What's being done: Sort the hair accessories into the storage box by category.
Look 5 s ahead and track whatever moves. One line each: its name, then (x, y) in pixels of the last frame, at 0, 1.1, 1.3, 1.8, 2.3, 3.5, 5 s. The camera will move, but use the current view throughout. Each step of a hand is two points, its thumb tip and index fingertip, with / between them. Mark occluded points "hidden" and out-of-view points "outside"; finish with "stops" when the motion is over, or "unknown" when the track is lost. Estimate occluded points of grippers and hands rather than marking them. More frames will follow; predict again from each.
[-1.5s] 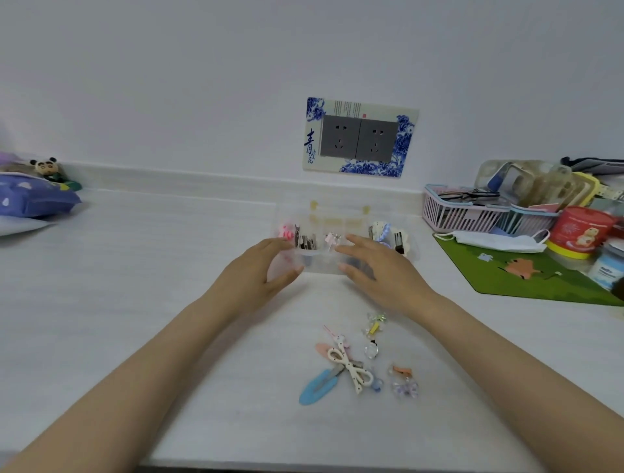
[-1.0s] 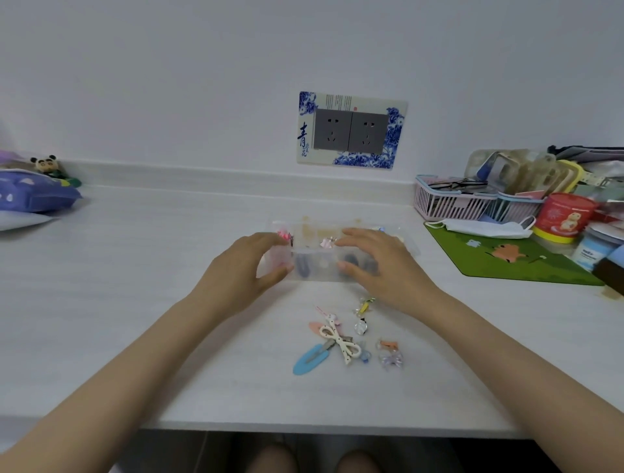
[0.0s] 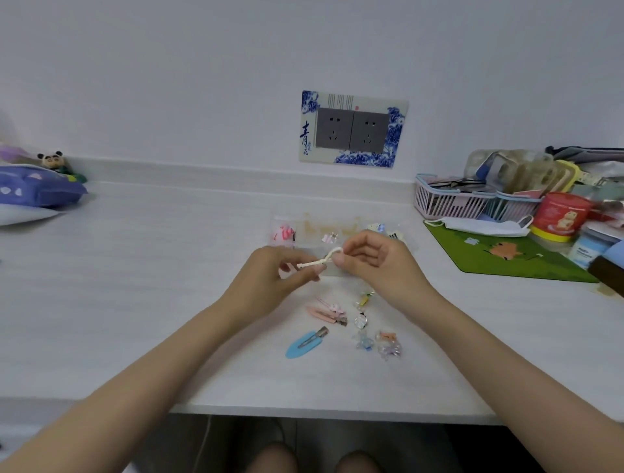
long pink hair clip: (325, 315) (328, 314) (327, 311) (320, 236) hidden hidden hidden
blue oval hair clip: (306, 343) (306, 343) (306, 343) (306, 343) (306, 343) (318, 230) (311, 257)
small pink and white hair clip: (334, 308) (334, 308) (334, 308) (334, 308) (334, 308) (334, 308) (324, 228)
left hand: (323, 266)/(328, 272) (322, 315)/(320, 305) (323, 310)/(316, 309) (313, 267)/(309, 259) (320, 297)/(313, 286) (300, 256)/(301, 255) (303, 249)/(305, 248)
right hand: (333, 260)/(339, 254) (341, 266)/(339, 265) (344, 271)/(341, 271) (331, 233)/(338, 225) (308, 221)/(302, 211) (328, 215)/(328, 208) (328, 230)/(326, 221)

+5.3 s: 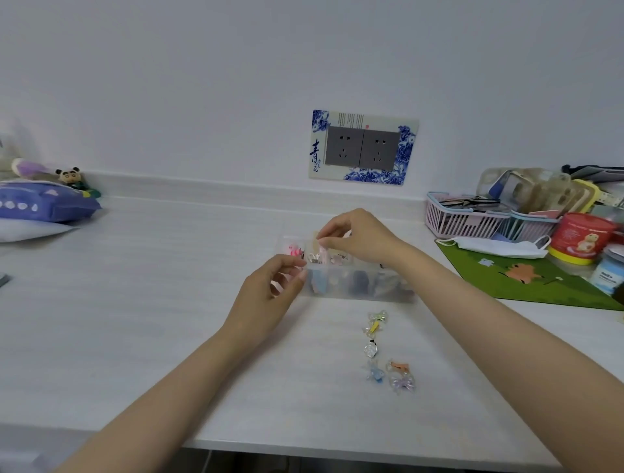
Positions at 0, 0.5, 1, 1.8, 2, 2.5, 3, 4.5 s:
small green charm: (379, 316) (379, 316) (391, 321) (383, 258) hidden hidden hidden hidden
small yellow charm: (373, 327) (373, 327) (373, 327) (373, 327) (372, 329) (377, 292) hidden hidden
left hand: (304, 271)/(306, 265) (330, 285)/(333, 274) (347, 289)/(347, 264) (345, 284)/(346, 260) (345, 285)/(345, 258) (339, 286)/(344, 256) (340, 286)/(343, 257) (343, 292)/(345, 259)
right hand: (319, 241)/(318, 239) (375, 304)/(368, 298) (385, 327)/(382, 317) (383, 260)/(384, 256) (377, 326)/(373, 318) (378, 296)/(385, 294) (374, 253)/(374, 252) (393, 361)/(388, 351)

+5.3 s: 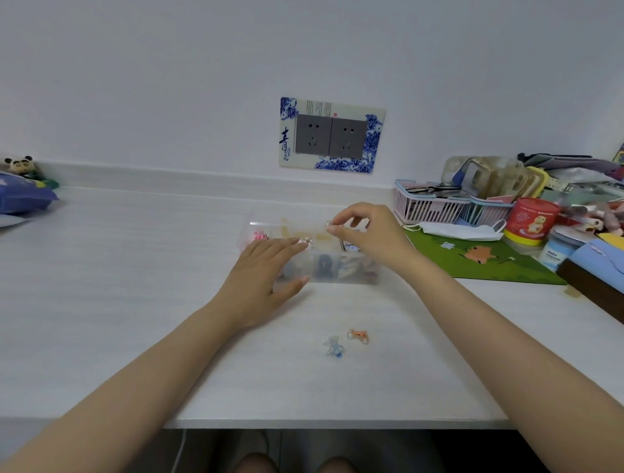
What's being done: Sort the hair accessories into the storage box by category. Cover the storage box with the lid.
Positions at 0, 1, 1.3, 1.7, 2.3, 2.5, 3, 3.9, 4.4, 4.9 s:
clear plastic storage box with hinged lid: (313, 256) (313, 256) (313, 256) (313, 256) (313, 256) (313, 256) (313, 254) (312, 255) (313, 252) (336, 220)
small blue charm: (334, 347) (310, 306) (319, 225) hidden hidden hidden hidden hidden hidden hidden
small orange charm: (359, 335) (345, 300) (345, 302) (346, 304) (325, 248) (325, 248) (325, 248) hidden hidden hidden
left hand: (306, 276)/(308, 244) (323, 315)/(320, 310) (321, 224)/(320, 223) (296, 236)/(289, 223) (280, 240)/(278, 224) (257, 215)/(252, 201) (253, 210)/(275, 227) (266, 234)/(257, 219) (294, 276)/(283, 228) (339, 247)/(323, 205)
right hand: (326, 229)/(329, 228) (341, 300)/(341, 299) (342, 307)/(340, 300) (344, 307)/(347, 304) (323, 231)/(325, 227) (364, 202)/(372, 194) (362, 215)/(359, 226) (358, 240)/(355, 229) (328, 293)/(333, 241) (352, 252)/(361, 210)

